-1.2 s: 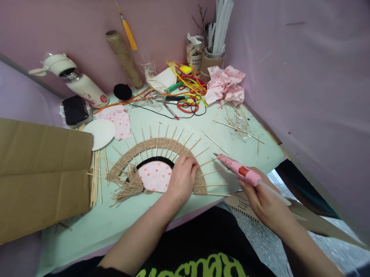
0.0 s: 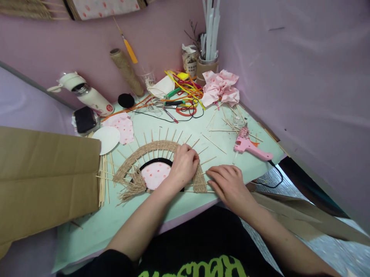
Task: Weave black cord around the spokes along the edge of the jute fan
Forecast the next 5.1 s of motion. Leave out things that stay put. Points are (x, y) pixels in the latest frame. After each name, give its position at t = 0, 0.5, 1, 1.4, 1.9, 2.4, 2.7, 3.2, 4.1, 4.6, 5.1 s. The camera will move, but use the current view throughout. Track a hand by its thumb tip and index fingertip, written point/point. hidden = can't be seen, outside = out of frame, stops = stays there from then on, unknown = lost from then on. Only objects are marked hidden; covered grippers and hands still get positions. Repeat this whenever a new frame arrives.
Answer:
woven jute fan with bare spokes: (159, 162) (159, 162) (159, 162) (159, 162) (159, 162) (159, 162) (159, 162) (159, 165) (104, 135) (93, 133) (91, 131)
left hand: (197, 159)/(199, 161) (210, 184)/(214, 175) (205, 223)/(205, 215) (205, 218)/(206, 213) (212, 219)/(214, 213) (206, 229)/(208, 208) (191, 207)/(189, 199) (186, 189)/(191, 186) unknown
right hand: (211, 181)/(206, 174) (230, 209)/(216, 187) outside/(191, 236) (227, 275)/(189, 235) (228, 273)/(193, 235) (206, 226)/(194, 223) (219, 213)/(199, 208) (255, 169)/(242, 154) unknown

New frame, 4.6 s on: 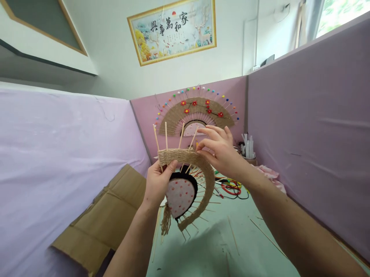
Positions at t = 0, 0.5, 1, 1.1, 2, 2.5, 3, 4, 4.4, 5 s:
left hand: (176, 162)/(177, 159) (179, 160)/(179, 157) (184, 157)/(188, 147) (185, 158)/(188, 146) (185, 158)/(187, 146) (187, 161)/(187, 147) (190, 156)/(190, 152) (191, 154)/(191, 150) (186, 154)/(188, 150) (183, 153)/(185, 150)
right hand: (200, 149)/(197, 152) (196, 149)/(195, 152) (197, 150)/(197, 152) (197, 149)/(196, 152) (196, 150)/(197, 152) (195, 150)/(199, 142) (197, 153)/(203, 146) (202, 154)/(202, 153) (201, 155)/(199, 157) (213, 156)/(213, 147)

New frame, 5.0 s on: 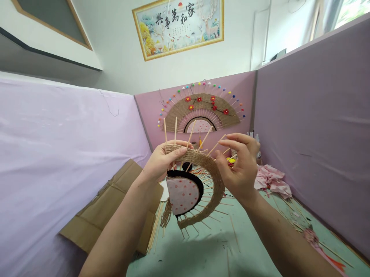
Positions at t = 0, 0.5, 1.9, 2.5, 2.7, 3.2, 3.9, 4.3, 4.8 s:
woven jute fan with bare spokes: (199, 187) (199, 180) (209, 246) (209, 247) (209, 245) (210, 238) (202, 236) (201, 240) (199, 205)
left hand: (187, 149)/(190, 146) (176, 150)/(177, 148) (201, 201)/(204, 199) (201, 202)/(199, 192) (197, 203)/(191, 192) (195, 199)/(195, 194) (183, 195)/(189, 188) (183, 195)/(190, 188) (188, 169)/(193, 163)
right hand: (218, 152)/(219, 143) (232, 168)/(225, 164) (216, 198)/(211, 198) (211, 199)/(210, 201) (212, 198)/(211, 203) (213, 192)/(211, 193) (223, 185)/(220, 179) (204, 180)/(202, 181) (204, 166)/(204, 166)

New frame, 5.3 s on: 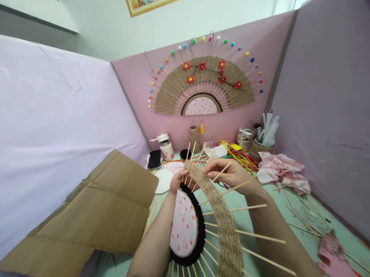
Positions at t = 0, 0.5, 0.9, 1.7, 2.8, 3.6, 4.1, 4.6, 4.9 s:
left hand: (189, 171)/(195, 165) (191, 171)/(191, 159) (194, 172)/(197, 168) (195, 172)/(200, 172) (200, 172)/(204, 173) (197, 172)/(196, 163) (193, 172)/(196, 167) (190, 169)/(191, 167) (190, 169)/(192, 168)
right hand: (207, 174)/(205, 175) (200, 171)/(203, 171) (199, 170)/(202, 171) (199, 170)/(202, 172) (205, 171)/(206, 166) (205, 176)/(206, 170) (207, 173)/(201, 169) (208, 170)/(202, 165) (206, 173)/(203, 170)

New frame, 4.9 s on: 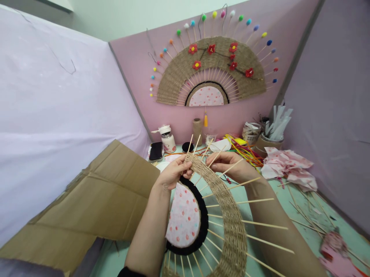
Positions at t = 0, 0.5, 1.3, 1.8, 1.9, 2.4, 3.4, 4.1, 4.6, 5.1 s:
woven jute fan with bare spokes: (205, 213) (205, 213) (205, 211) (206, 211) (206, 211) (205, 210) (208, 211) (205, 214) (211, 230) (205, 218)
left hand: (193, 163)/(195, 161) (194, 163)/(195, 161) (193, 162)/(194, 161) (194, 162)/(195, 161) (194, 162)/(194, 161) (191, 161)/(191, 160) (191, 158)/(197, 154) (187, 200)/(190, 197) (191, 210)/(195, 205) (188, 200)/(189, 196)
right hand: (210, 167)/(208, 164) (209, 169)/(209, 167) (208, 166)/(209, 167) (207, 170)/(209, 169) (206, 169)/(210, 170) (210, 162)/(207, 167) (206, 166)/(213, 171) (212, 159)/(212, 170) (216, 154)/(202, 155) (220, 169)/(215, 172)

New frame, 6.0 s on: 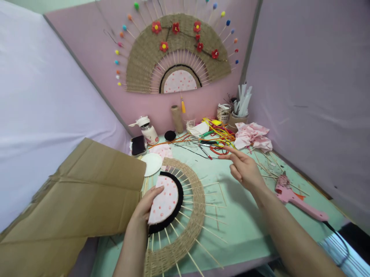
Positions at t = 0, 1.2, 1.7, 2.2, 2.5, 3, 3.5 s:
woven jute fan with bare spokes: (180, 203) (183, 196) stops
black cord: (205, 157) (219, 167) (231, 180) (225, 206) (216, 200) (209, 187) (217, 174)
left hand: (165, 188)/(165, 188) (165, 183)/(165, 177) (244, 215)/(256, 227) outside (199, 261)/outside (199, 179)/(203, 190) (172, 134)/(165, 132)
right hand: (230, 154)/(224, 147) (226, 152)/(222, 147) (228, 145)/(225, 139) (224, 149)/(226, 145) (233, 148)/(236, 143) (195, 178)/(186, 180) (219, 149)/(216, 151)

